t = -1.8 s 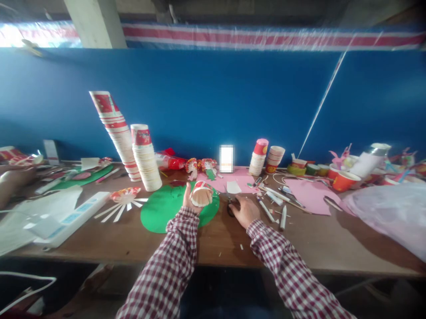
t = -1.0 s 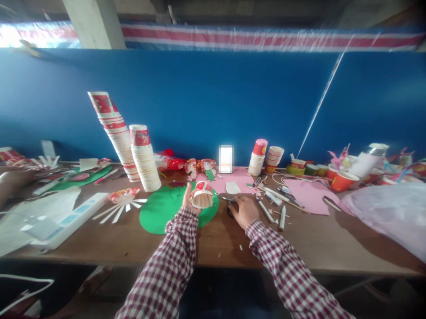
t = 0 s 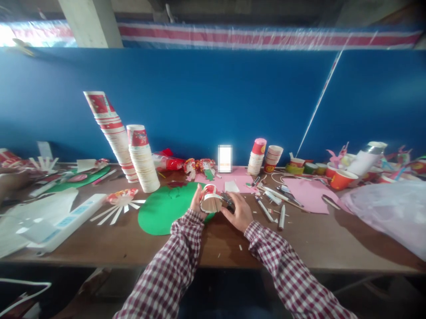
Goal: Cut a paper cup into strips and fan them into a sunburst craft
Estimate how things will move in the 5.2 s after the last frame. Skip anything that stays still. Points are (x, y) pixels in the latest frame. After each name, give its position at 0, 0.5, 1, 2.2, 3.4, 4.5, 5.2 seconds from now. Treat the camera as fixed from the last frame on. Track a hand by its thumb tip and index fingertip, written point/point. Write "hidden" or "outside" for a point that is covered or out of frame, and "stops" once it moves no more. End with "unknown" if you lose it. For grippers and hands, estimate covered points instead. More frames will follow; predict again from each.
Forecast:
red and white paper cup cut into strips: (210, 199) (222, 202) (228, 201) (224, 202) (229, 212) (230, 215) (230, 216)
left hand: (200, 184)/(215, 188) (214, 188)/(225, 192) (228, 204)/(226, 191) (220, 194)/(220, 193) (226, 199)/(227, 195) (226, 201)/(226, 199) (226, 200)/(228, 199)
right hand: (224, 206)/(226, 192) (229, 205)/(226, 194) (237, 200)/(232, 193) (229, 199)/(227, 196) stops

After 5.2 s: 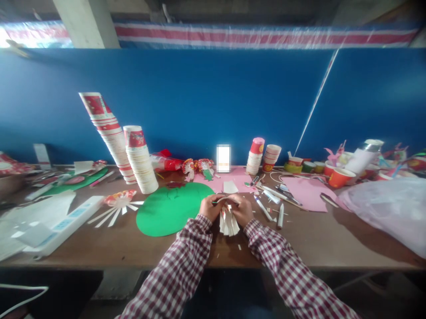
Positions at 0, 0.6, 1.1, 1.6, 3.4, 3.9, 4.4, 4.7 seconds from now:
right hand: (229, 200)/(225, 200) (226, 202)/(226, 202) (225, 202)/(226, 201) (229, 201)/(225, 201) (231, 198)/(232, 207) (229, 199)/(232, 208) (230, 196)/(235, 207) (233, 194)/(237, 205)

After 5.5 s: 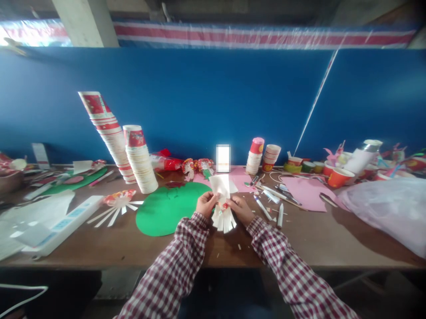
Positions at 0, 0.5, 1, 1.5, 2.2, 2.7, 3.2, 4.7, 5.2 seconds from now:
red and white paper cup cut into strips: (224, 214) (226, 218) (211, 199) (228, 214) (231, 220) stops
rectangular piece of paper cup wall: (220, 185) (220, 187) (197, 184) (214, 187) (215, 192) stops
left hand: (220, 194)/(217, 197) (224, 199)/(221, 196) (210, 188)/(210, 190) (223, 198)/(221, 195) stops
right hand: (226, 200)/(223, 203) (226, 202)/(223, 202) (229, 196)/(225, 196) (227, 199)/(225, 201) (226, 202)/(227, 208) (225, 203)/(229, 210) (225, 204)/(229, 210) (224, 203)/(225, 208) (224, 204)/(224, 207)

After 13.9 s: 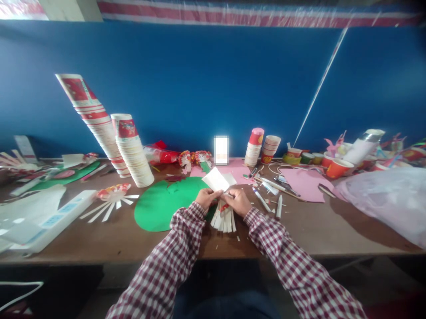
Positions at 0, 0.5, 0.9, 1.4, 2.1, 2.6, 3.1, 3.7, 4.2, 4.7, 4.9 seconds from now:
rectangular piece of paper cup wall: (216, 180) (213, 179) (213, 178) (215, 180) (205, 176) (208, 179) (212, 177) (215, 174) stops
left hand: (224, 190)/(220, 194) (223, 187)/(219, 193) (223, 187)/(220, 193) (224, 190)/(224, 191) (215, 184)/(215, 191) (219, 189)/(217, 192) unknown
right hand: (221, 194)/(225, 201) (222, 192)/(225, 199) (222, 193)/(226, 201) (222, 195)/(225, 202) (222, 195)/(223, 202) (223, 195)/(224, 202) (222, 195)/(219, 196) (224, 192)/(224, 192) stops

